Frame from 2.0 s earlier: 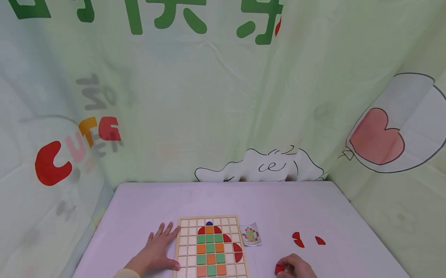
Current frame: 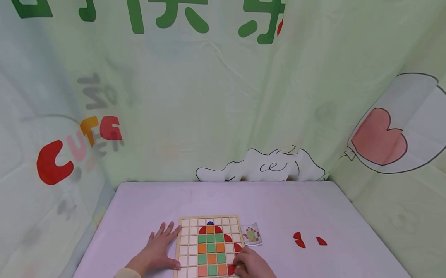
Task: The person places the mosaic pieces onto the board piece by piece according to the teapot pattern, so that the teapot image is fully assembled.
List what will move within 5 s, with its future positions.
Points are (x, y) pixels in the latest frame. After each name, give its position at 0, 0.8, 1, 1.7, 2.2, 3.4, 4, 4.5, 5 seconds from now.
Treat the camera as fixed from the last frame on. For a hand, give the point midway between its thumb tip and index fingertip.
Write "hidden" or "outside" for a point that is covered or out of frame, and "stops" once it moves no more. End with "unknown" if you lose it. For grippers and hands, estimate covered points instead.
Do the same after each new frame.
red quarter-circle mosaic piece: (298, 236) (298, 236) (298, 236) (298, 236) (297, 235) (290, 235) (289, 236) (283, 234) (256, 234)
right hand: (244, 268) (241, 268) (242, 267) (291, 238) (309, 237) (300, 238) (297, 237) (291, 234) (263, 234)

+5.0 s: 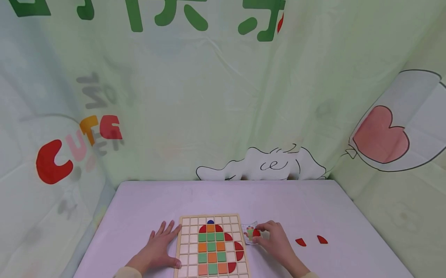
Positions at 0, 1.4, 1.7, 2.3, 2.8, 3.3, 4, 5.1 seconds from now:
red quarter-circle mosaic piece: (256, 233) (187, 246) (185, 247) stops
right hand: (264, 233) (195, 249) (194, 249) (194, 244) (195, 246) (197, 243) (252, 226) (309, 241)

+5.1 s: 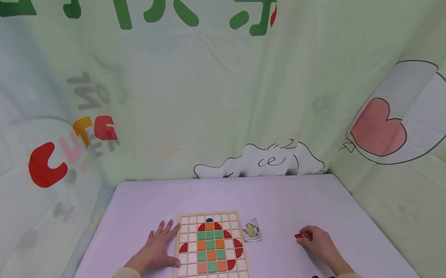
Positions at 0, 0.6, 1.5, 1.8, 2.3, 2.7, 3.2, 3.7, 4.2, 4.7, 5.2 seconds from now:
red quarter-circle mosaic piece: (299, 236) (298, 236) (295, 239) (294, 239) (294, 239) (282, 233) (245, 233) (212, 236) (194, 245) stops
right hand: (308, 236) (307, 235) (301, 241) (301, 239) (301, 240) (290, 234) (254, 234) (219, 239) (203, 246) stops

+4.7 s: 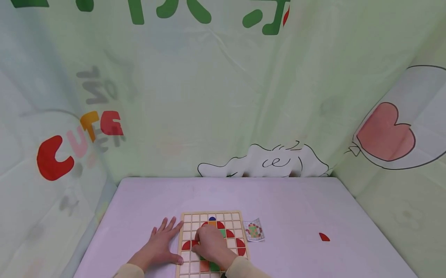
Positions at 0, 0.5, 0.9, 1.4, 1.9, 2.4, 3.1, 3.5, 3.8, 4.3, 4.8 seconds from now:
right hand: (205, 246) (205, 243) (205, 243) (209, 241) (277, 227) (329, 235) (334, 235) (338, 234) (336, 238) (336, 241) (329, 238)

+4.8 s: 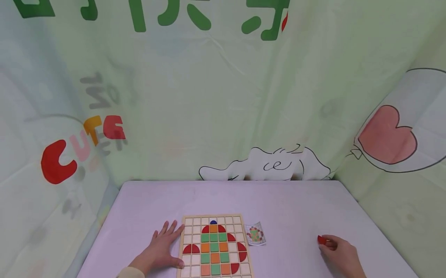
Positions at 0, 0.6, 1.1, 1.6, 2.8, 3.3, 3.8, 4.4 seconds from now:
red quarter-circle mosaic piece: (322, 240) (283, 234) (249, 235) (219, 244) (195, 257) stops
right hand: (331, 242) (294, 236) (260, 235) (230, 244) (206, 260) (205, 259) (203, 253) (204, 253)

